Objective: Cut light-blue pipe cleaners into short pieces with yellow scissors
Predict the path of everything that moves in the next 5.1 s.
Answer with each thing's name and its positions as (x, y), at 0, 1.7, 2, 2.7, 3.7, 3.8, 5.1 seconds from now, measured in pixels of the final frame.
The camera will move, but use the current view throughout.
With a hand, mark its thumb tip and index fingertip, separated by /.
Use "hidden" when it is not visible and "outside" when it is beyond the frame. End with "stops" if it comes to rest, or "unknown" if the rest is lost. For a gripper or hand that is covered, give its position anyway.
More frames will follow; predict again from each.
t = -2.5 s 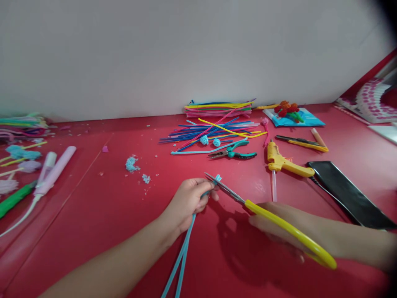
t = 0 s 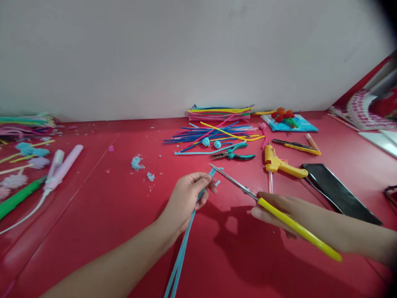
yellow-handled scissors: (262, 203) (252, 204) (249, 202) (249, 203) (240, 177) (234, 184) (262, 199)
pair of light-blue pipe cleaners: (187, 233) (190, 232) (194, 231) (193, 235) (191, 237) (191, 238) (192, 226)
left hand: (212, 177)/(214, 185) (214, 181)/(217, 188) (216, 183)/(217, 192) (217, 187)/(216, 192) (228, 190)/(232, 204) (227, 192)/(233, 199) (212, 175)/(215, 184)
right hand: (258, 214)/(271, 225) (245, 209)/(250, 217) (244, 213)/(256, 224) (253, 219)/(258, 227) (229, 193)/(230, 195) (228, 194)/(232, 195) (256, 209)/(265, 219)

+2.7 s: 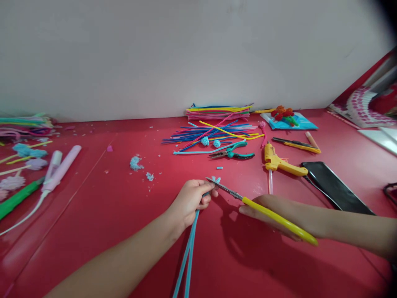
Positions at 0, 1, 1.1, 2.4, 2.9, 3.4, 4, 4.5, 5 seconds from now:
yellow-handled scissors: (249, 202) (240, 176) (234, 183) (262, 198) hidden hidden (248, 200) (246, 200) (241, 178)
pair of light-blue pipe cleaners: (192, 235) (191, 238) (191, 238) (191, 227) (191, 225) (194, 226) (196, 229) (195, 231) (188, 238)
left hand: (216, 186)/(215, 192) (227, 190)/(231, 204) (227, 191)/(233, 198) (211, 175)/(214, 183) (211, 177)/(215, 185) (212, 180)/(215, 189) (214, 183)/(215, 191) (215, 183)/(216, 192) (228, 192)/(232, 202)
right hand: (252, 218)/(258, 226) (229, 192)/(229, 194) (228, 194)/(231, 194) (256, 208)/(264, 218) unknown

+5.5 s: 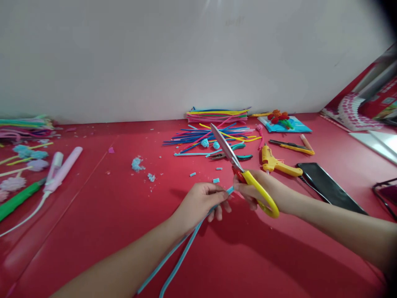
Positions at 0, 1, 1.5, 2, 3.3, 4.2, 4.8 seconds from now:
yellow-handled scissors: (245, 174) (252, 200) (249, 195) (247, 192) (242, 172) (249, 199) (246, 191)
pair of light-blue pipe cleaners: (195, 230) (193, 222) (195, 223) (193, 225) (195, 226) stops
left hand: (230, 194)/(231, 202) (212, 178)/(216, 184) (212, 182)/(214, 188) (215, 182)/(218, 188) (222, 187)/(223, 196) (213, 178)/(216, 184) (214, 182)/(216, 189)
right hand: (233, 189)/(240, 193) (242, 205)/(260, 218) unknown

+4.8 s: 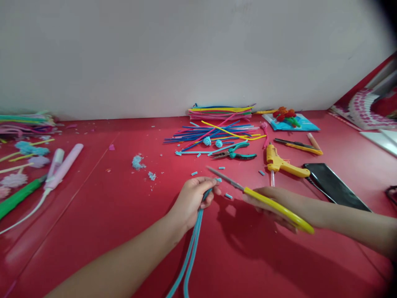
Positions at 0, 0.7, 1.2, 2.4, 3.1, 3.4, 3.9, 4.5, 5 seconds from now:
yellow-handled scissors: (249, 192) (246, 175) (245, 178) (255, 201) (252, 199) (248, 197) (248, 177) (240, 184) (247, 177)
pair of light-blue pipe cleaners: (198, 225) (200, 228) (201, 226) (197, 217) (197, 220) (197, 221) (196, 224) (197, 229) (199, 224)
left hand: (217, 182)/(219, 190) (230, 190)/(234, 202) (231, 193)/(232, 201) (214, 177)/(218, 184) (212, 180)/(215, 187) (212, 182)/(214, 188) (218, 180)/(223, 186) (231, 194)/(232, 199) (227, 192)/(228, 198)
right hand: (252, 197)/(260, 212) (232, 189)/(237, 197) (236, 191)/(239, 194) (249, 210)/(265, 219) (244, 206)/(260, 219) (245, 206)/(259, 216) (242, 189)/(257, 202) (231, 193)/(236, 195) (239, 188)/(247, 192)

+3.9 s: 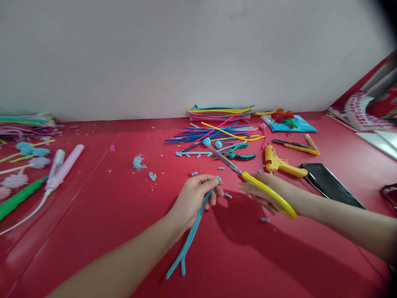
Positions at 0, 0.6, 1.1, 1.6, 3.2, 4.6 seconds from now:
yellow-handled scissors: (247, 176) (239, 183) (246, 177) (256, 198) (249, 200) (245, 183)
pair of light-blue pipe cleaners: (197, 223) (198, 228) (200, 223) (198, 214) (198, 218) (200, 223)
left hand: (218, 180)/(223, 186) (231, 193)/(232, 198) (227, 192)/(228, 198) (214, 176)/(217, 184) (214, 185)/(215, 189) (232, 194)/(233, 202)
right hand: (241, 188)/(256, 201) (231, 192)/(236, 194) (239, 187)/(246, 191) (252, 208)/(259, 212) (249, 213)/(259, 219) (237, 193)/(241, 193)

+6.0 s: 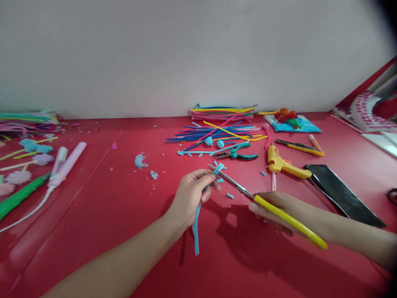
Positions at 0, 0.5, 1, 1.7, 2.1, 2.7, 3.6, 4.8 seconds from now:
yellow-handled scissors: (259, 200) (258, 200) (251, 197) (247, 195) (246, 172) (250, 176) (257, 200) (249, 199)
pair of light-blue pipe cleaners: (199, 207) (200, 207) (199, 212) (200, 213) (205, 217) (207, 217) (201, 204) (200, 210)
left hand: (214, 177)/(218, 182) (214, 178)/(217, 184) (213, 182)/(214, 188) (214, 183)/(217, 187) (230, 189)/(234, 195) (230, 194)/(234, 200) (216, 178)/(220, 183) (216, 182)/(217, 188)
right hand: (251, 206)/(266, 219) (250, 208)/(267, 221) (249, 204)/(263, 220) (245, 203)/(260, 214) (235, 185)/(252, 198) (239, 187)/(248, 194) (251, 210)/(262, 219) (241, 203)/(261, 218)

